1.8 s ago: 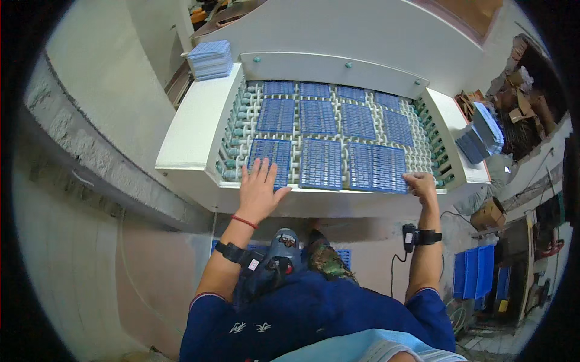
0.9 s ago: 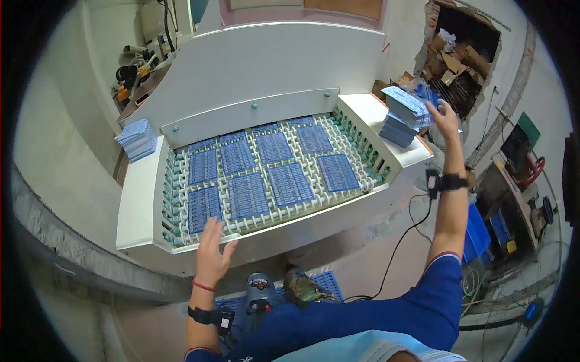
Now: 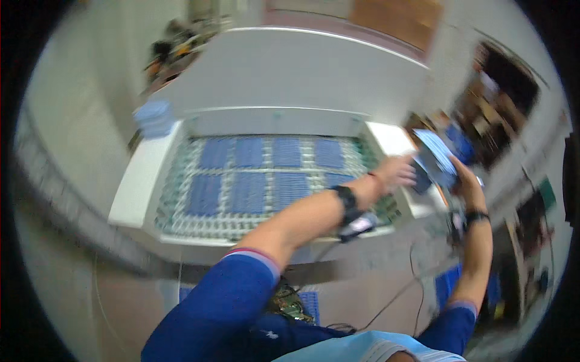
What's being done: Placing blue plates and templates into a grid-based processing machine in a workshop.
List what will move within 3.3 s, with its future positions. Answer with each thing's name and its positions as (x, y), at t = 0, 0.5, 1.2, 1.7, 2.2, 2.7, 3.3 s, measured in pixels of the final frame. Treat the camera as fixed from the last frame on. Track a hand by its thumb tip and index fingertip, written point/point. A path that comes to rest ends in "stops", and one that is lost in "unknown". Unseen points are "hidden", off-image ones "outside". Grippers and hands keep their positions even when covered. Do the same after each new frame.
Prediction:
stack of light blue plates: (435, 156) (449, 166) (366, 193) (157, 180) (148, 170) (151, 176) (227, 170)
left hand: (409, 159)/(413, 166) (447, 160)/(443, 164) (351, 175)/(363, 185) (137, 192)/(141, 178) (136, 180)/(125, 159) (141, 184)/(142, 175) (155, 186)/(142, 174)
right hand: (452, 162)/(447, 166) (466, 171)/(457, 171) (391, 199)/(378, 189) (173, 178)/(175, 174) (159, 197)/(164, 168) (157, 196)/(160, 169) (227, 193)/(232, 173)

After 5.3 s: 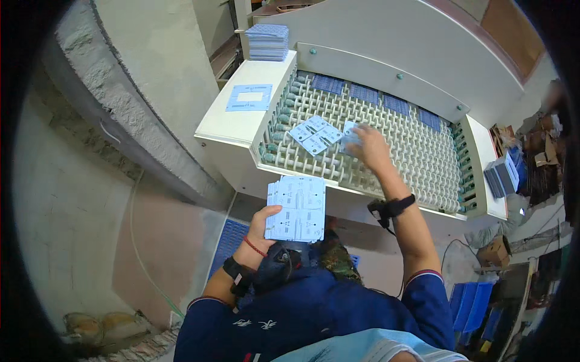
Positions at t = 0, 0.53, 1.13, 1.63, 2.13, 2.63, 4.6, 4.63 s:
stack of light blue plates: (296, 209) (296, 210) (333, 186) (354, 192) (329, 202) (311, 210) (301, 200) (301, 199)
light blue plate: (315, 135) (316, 121) (334, 101) stops
light blue plate: (353, 138) (369, 119) stops
light blue plate: hidden hidden (383, 152) (406, 120) stops
light blue plate: hidden hidden hidden (435, 147) (440, 132) stops
light blue plate: hidden hidden hidden hidden (364, 169) (341, 90) stops
light blue plate: hidden hidden hidden hidden hidden (357, 145) (374, 116) (374, 116)
left hand: (279, 211)/(294, 200) (279, 212)/(294, 201) (321, 186)/(327, 178) (340, 194)/(348, 183) (314, 195)/(324, 189) (294, 216)/(305, 204) (283, 201)/(292, 191) (284, 200)/(294, 190)
right hand: (350, 148)/(353, 136) (314, 146)/(327, 144) (393, 158)/(391, 167) (443, 149)/(447, 154) (368, 182)/(367, 190) (372, 143)/(373, 152) (342, 151)/(341, 160) (343, 151)/(342, 160)

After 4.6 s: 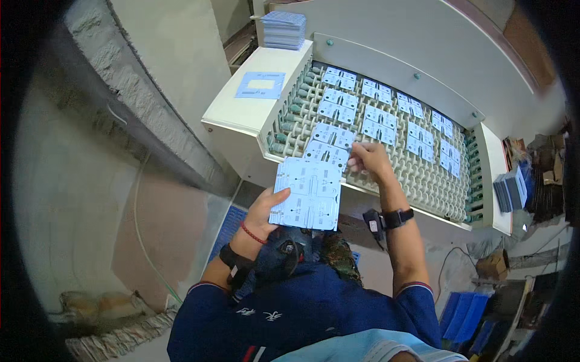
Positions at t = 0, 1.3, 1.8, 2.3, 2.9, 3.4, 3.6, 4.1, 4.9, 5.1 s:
stack of light blue plates: (306, 194) (310, 191) (325, 202) (311, 198) (308, 196) (289, 210) (290, 207) (309, 189) (316, 195) (319, 197)
light blue plate: (329, 147) (362, 114) stops
light blue plate: hidden (420, 163) (420, 163) (426, 153) (439, 135) stops
light blue plate: hidden (459, 180) (469, 162) stops
light blue plate: hidden hidden (375, 194) hidden hidden (349, 149) (332, 140) (355, 121) stops
light blue plate: hidden hidden hidden hidden hidden hidden hidden (365, 159) (391, 110) (391, 110)
light blue plate: hidden hidden hidden hidden hidden hidden hidden hidden (457, 176) (471, 162)
left hand: (289, 193)/(299, 183) (297, 192)/(305, 184) (312, 198)/(319, 189) (298, 208)/(307, 191) (296, 206)/(303, 190) (268, 222)/(285, 203) (271, 218)/(282, 200) (292, 192)/(302, 182) (298, 201)/(308, 187) (302, 202)/(309, 189)
right hand: (354, 148)/(351, 156) (464, 191)/(465, 198) (369, 200)/(363, 206) (415, 166)/(419, 162) (350, 193)/(355, 189) (362, 167)/(360, 172) (343, 155)/(341, 162) (385, 170)/(384, 177) (450, 182)/(452, 183) (364, 203)/(360, 203)

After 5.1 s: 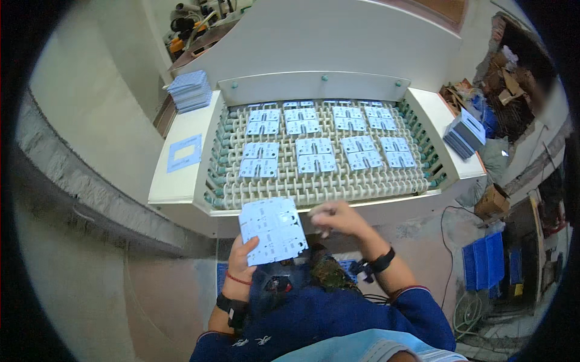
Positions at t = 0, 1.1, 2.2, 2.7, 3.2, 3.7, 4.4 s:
stack of light blue plates: (272, 231) (276, 238) (300, 232) (295, 238) (277, 246) (263, 268) (293, 233)
light blue plate: hidden hidden (348, 204) (399, 154) (395, 139) stops
light blue plate: hidden hidden hidden hidden (302, 231) (261, 150) (261, 150)
light blue plate: hidden hidden hidden hidden hidden (275, 188) (310, 178)
left hand: (258, 241)/(262, 226) (261, 247)/(266, 233) (291, 239)/(291, 222) (277, 249)/(282, 232) (268, 252)/(269, 235) (249, 281)/(257, 258) (279, 242)/(283, 224)
right hand: (314, 220)/(313, 221) (324, 219)/(328, 213) (353, 217)/(351, 218) (410, 158)/(418, 153) (323, 231)/(323, 234) (290, 187)/(298, 193) (375, 184)/(374, 192)

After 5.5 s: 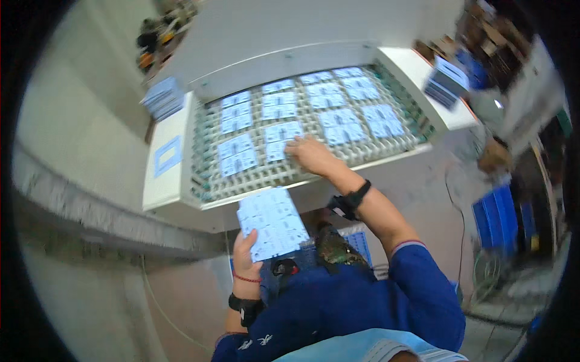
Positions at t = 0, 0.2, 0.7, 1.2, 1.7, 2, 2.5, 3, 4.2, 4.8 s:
stack of light blue plates: (272, 223) (263, 222) (272, 217) (259, 250) (254, 229) (262, 212) (268, 217) (272, 217) (245, 237) (243, 224)
light blue plate: (284, 141) (281, 139) (268, 124) stops
light blue plate: hidden hidden hidden (242, 178) (230, 168) stops
light blue plate: hidden hidden hidden hidden (273, 165) (255, 122) stops
light blue plate: hidden hidden hidden hidden hidden (265, 198) (314, 125) stops
light blue plate: hidden hidden hidden hidden hidden hidden (374, 124) (346, 95) stops
light blue plate: hidden hidden hidden hidden hidden hidden hidden hidden (276, 168) (226, 167)
left hand: (256, 233)/(261, 219) (247, 231)/(251, 217) (259, 226)/(262, 214) (245, 265)/(255, 242) (244, 243)/(245, 225) (254, 219)/(257, 203) (253, 228)/(259, 211) (259, 228)/(261, 212) (227, 257)/(237, 231) (233, 235)/(236, 216)
right hand: (298, 159)/(291, 156) (288, 173)/(285, 162) (299, 218)/(305, 222) (272, 178)/(277, 185) (310, 154)/(315, 153) (306, 193)/(308, 200) (396, 126)/(398, 127) (301, 215)/(301, 218) (317, 171)/(318, 178) (309, 161)/(312, 164)

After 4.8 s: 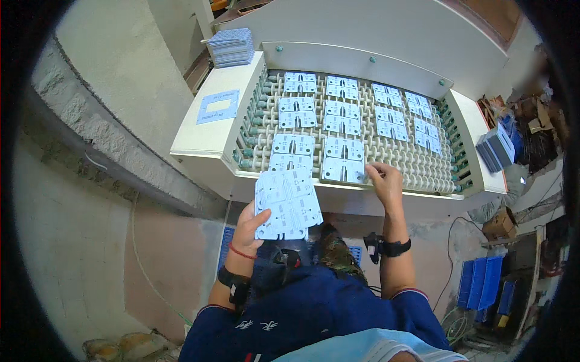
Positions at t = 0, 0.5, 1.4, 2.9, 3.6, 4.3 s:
stack of light blue plates: (284, 205) (306, 195) (294, 208) (281, 195) (285, 203) (295, 208)
light blue plate: (343, 160) (348, 107) stops
light blue plate: hidden (393, 157) (389, 111) stops
light blue plate: hidden hidden (350, 197) (295, 136) stops
light blue plate: hidden hidden hidden (313, 179) (355, 140) (355, 140)
light blue plate: hidden hidden hidden hidden (435, 168) (437, 156)
left hand: (271, 214)/(278, 195) (297, 201)/(302, 186) (276, 217)/(286, 197) (272, 203)/(274, 187) (273, 209)/(278, 195) (280, 214)/(284, 198)
right hand: (367, 171)/(368, 174) (406, 173)/(403, 177) (358, 212)/(354, 214) (338, 185)/(337, 189) (450, 180)/(452, 184) (321, 220)/(322, 224)

